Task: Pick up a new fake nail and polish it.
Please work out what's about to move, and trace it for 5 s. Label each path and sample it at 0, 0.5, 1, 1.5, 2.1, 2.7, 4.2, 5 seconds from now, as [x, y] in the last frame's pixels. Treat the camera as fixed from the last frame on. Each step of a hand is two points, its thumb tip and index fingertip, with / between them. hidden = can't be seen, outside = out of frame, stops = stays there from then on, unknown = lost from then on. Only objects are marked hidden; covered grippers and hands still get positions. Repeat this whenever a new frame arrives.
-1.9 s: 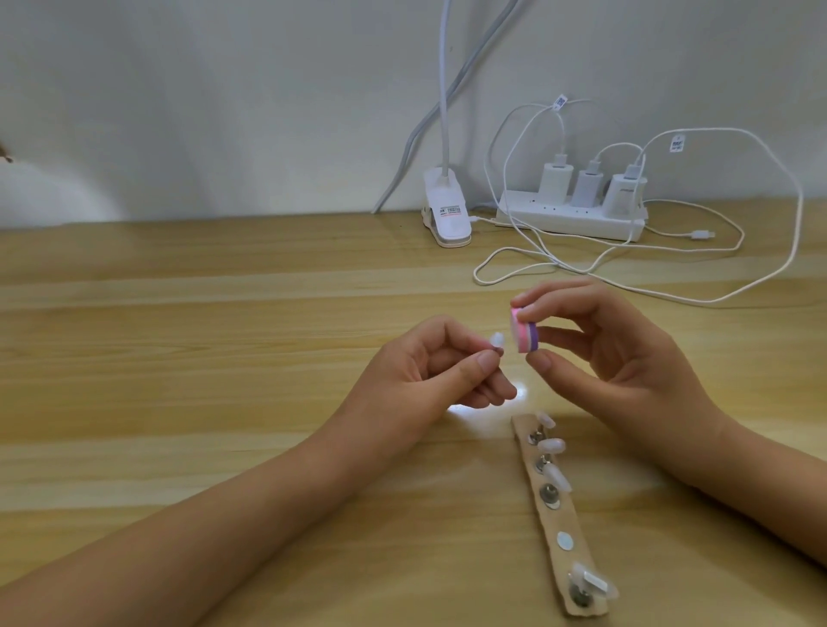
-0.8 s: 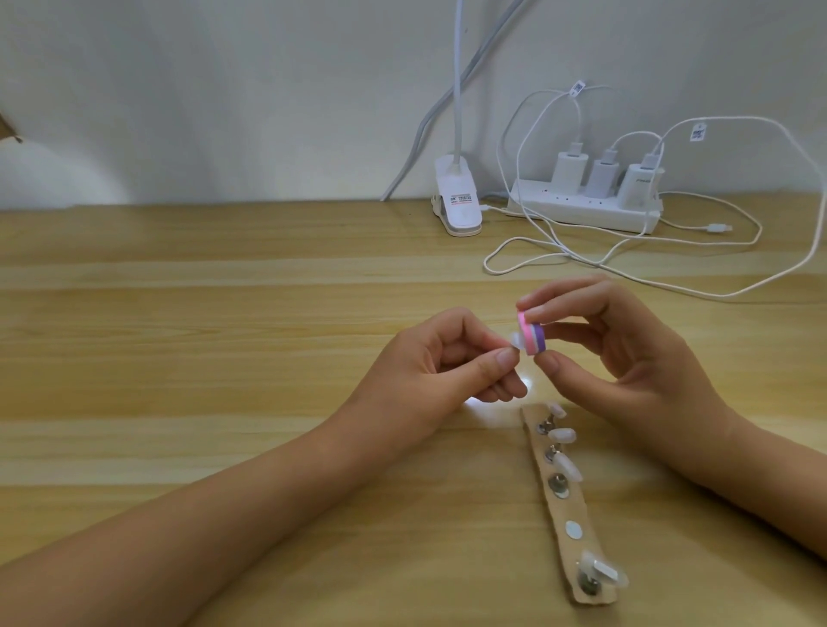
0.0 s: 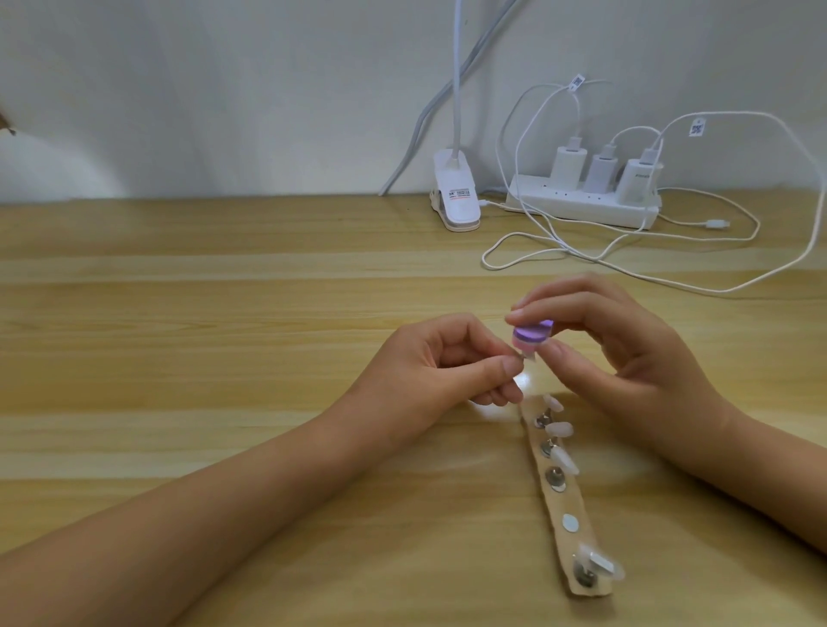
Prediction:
pink and purple nail buffer block: [531, 336] [534, 341] [531, 346] [534, 331] [529, 339] [528, 349] [528, 336] [546, 327]
translucent fake nail on metal stand: [527, 356] [531, 370] [533, 366] [526, 356] [515, 353] hidden [511, 336] [521, 343]
left hand: [517, 367]/[512, 368] [525, 382]/[524, 374] [520, 373]/[527, 368] [518, 363]/[526, 364] [512, 357]/[520, 360] [517, 368]/[520, 371] [508, 349]/[503, 351] [514, 357]/[505, 358]
right hand: [540, 343]/[513, 320] [538, 348]/[515, 336] [535, 354]/[511, 335] [537, 344]/[517, 321] [529, 351]/[519, 321] [535, 352]/[510, 341] [521, 347]/[529, 313] [554, 348]/[558, 314]

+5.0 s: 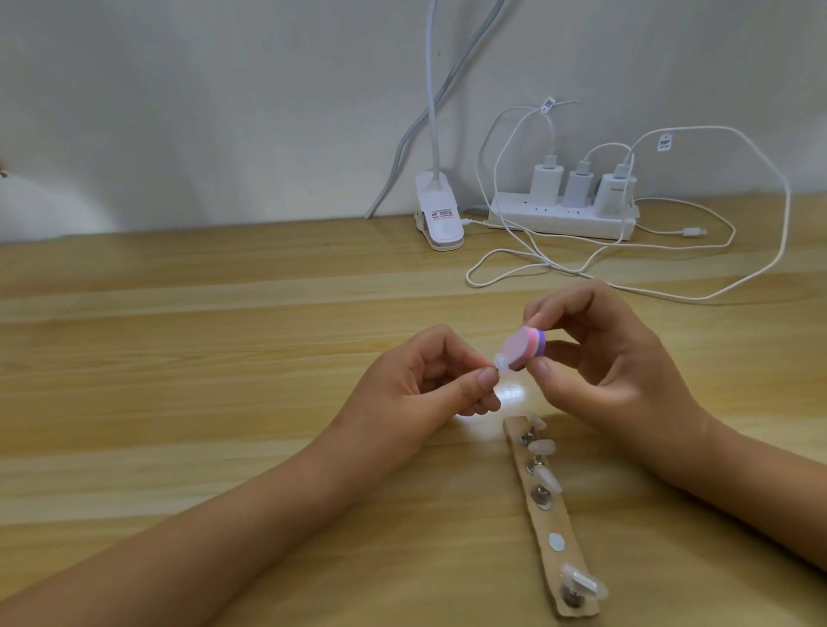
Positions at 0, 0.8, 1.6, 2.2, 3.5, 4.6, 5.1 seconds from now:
pink and purple nail buffer block: [522, 346] [524, 343] [509, 354] [507, 354] [504, 344] [501, 351] [510, 338]
right hand: [531, 367]/[533, 334] [523, 354]/[531, 330] [513, 352]/[519, 334] [512, 358]/[505, 335] [520, 348]/[488, 324] [520, 351]/[489, 322] [524, 342]/[493, 314]

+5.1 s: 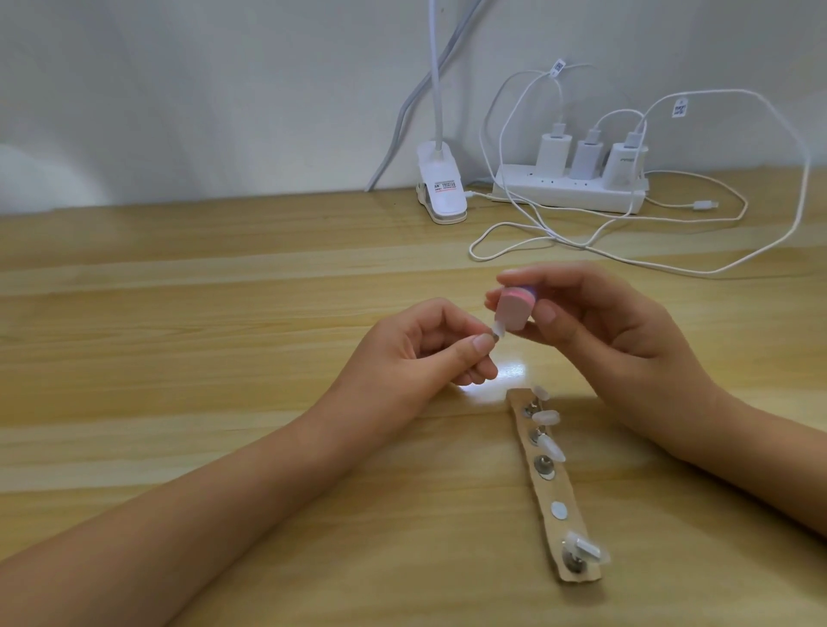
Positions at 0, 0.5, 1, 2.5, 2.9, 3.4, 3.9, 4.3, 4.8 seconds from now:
pink and purple nail buffer block: [516, 308] [505, 317] [513, 311] [507, 318] [507, 318] [511, 310] [503, 323] [522, 295] [521, 295]
right hand: [530, 312]/[498, 283] [528, 315]/[492, 284] [534, 307]/[500, 276] [524, 318]/[490, 290] [526, 316]/[492, 286] [526, 317]/[493, 289] [525, 318]/[491, 293] [537, 294]/[509, 266] [536, 295]/[510, 268]

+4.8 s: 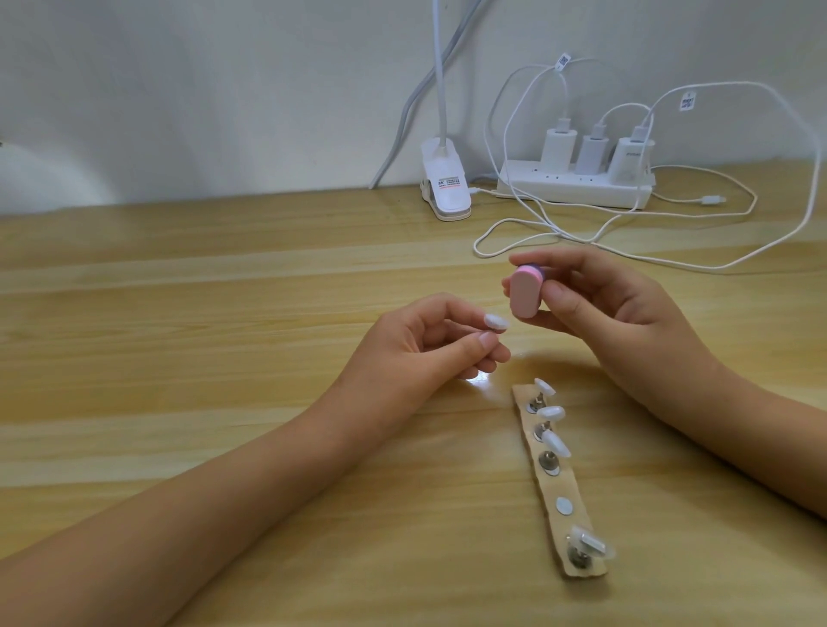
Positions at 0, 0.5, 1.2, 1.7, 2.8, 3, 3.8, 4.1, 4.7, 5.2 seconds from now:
pink and purple nail buffer block: [526, 291] [520, 305] [513, 312] [510, 323] [514, 319] [514, 326] [525, 305] [524, 308] [525, 305] [525, 296]
left hand: [491, 340]/[502, 332] [501, 347]/[496, 344] [502, 351]/[493, 347] [499, 352]/[494, 347] [495, 338]/[489, 334] [501, 341]/[490, 337] [492, 338]/[483, 340] [494, 338]/[485, 337] stops
right hand: [541, 291]/[514, 263] [544, 302]/[514, 270] [530, 316]/[504, 282] [529, 321]/[499, 296] [526, 315]/[521, 288] [526, 321]/[527, 296] [538, 310]/[539, 285] [537, 311]/[542, 285] [537, 311]/[537, 285] [535, 306]/[535, 275]

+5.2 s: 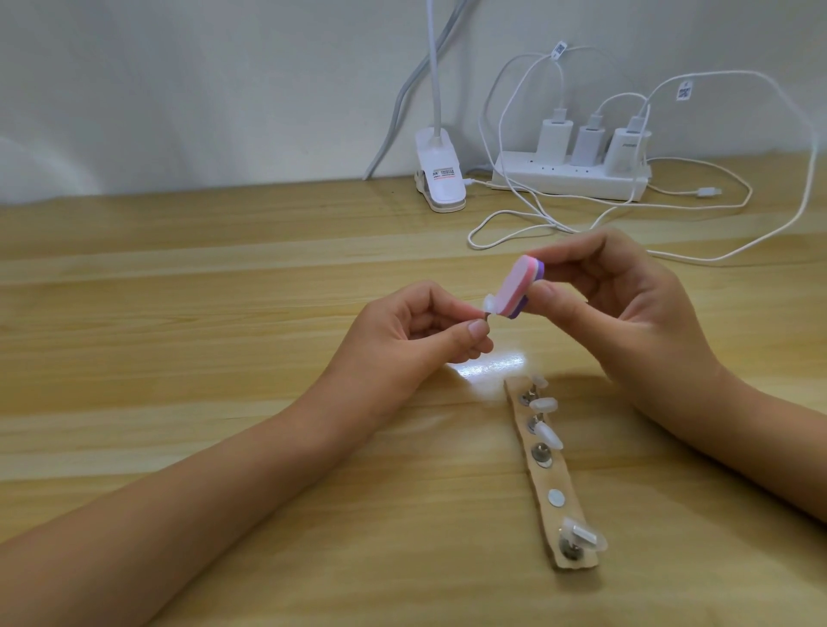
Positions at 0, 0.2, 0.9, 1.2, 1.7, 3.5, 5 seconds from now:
pink and purple nail buffer block: [518, 286] [512, 294] [527, 277] [516, 288] [509, 309] hidden [514, 298]
translucent fake nail on metal stand: [488, 308] [488, 308] [486, 305] [486, 311] [494, 313] hidden [595, 469]
translucent fake nail on metal stand: [580, 539] [580, 539] [580, 539] [580, 539] [580, 539] hidden [489, 312]
right hand: [528, 296]/[529, 264] [527, 298]/[531, 265] [543, 276]/[536, 247] [518, 293]/[499, 267] [517, 307]/[495, 283] unknown

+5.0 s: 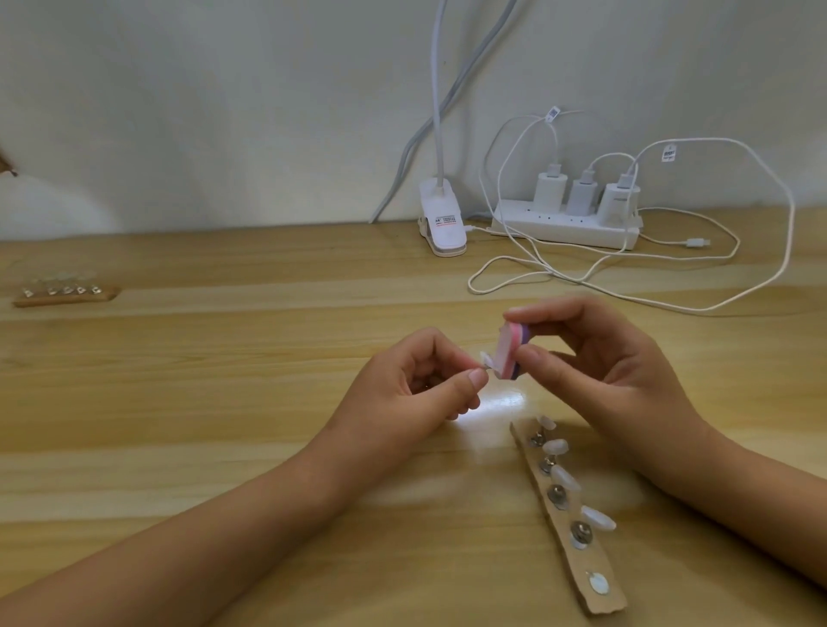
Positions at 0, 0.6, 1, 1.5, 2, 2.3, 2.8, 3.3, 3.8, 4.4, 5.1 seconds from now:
pink and purple nail buffer block: [510, 350] [513, 343] [503, 360] [500, 353] [501, 359] [499, 361] [504, 356] [510, 346] [500, 366] [503, 362] [508, 354]
left hand: [481, 378]/[474, 381] [483, 379]/[478, 379] [483, 379]/[478, 378] [478, 376]/[484, 367] [483, 376]/[493, 379] [486, 378]/[496, 381] [483, 376]/[498, 379] [480, 371]/[479, 362] [478, 372]/[477, 370] stops
right hand: [518, 358]/[507, 322] [521, 354]/[509, 318] [516, 365]/[497, 330] [504, 370]/[496, 321] [499, 371]/[496, 341] [493, 370]/[497, 345] [513, 360]/[489, 330] [520, 349]/[500, 320] [521, 353]/[499, 326] stops

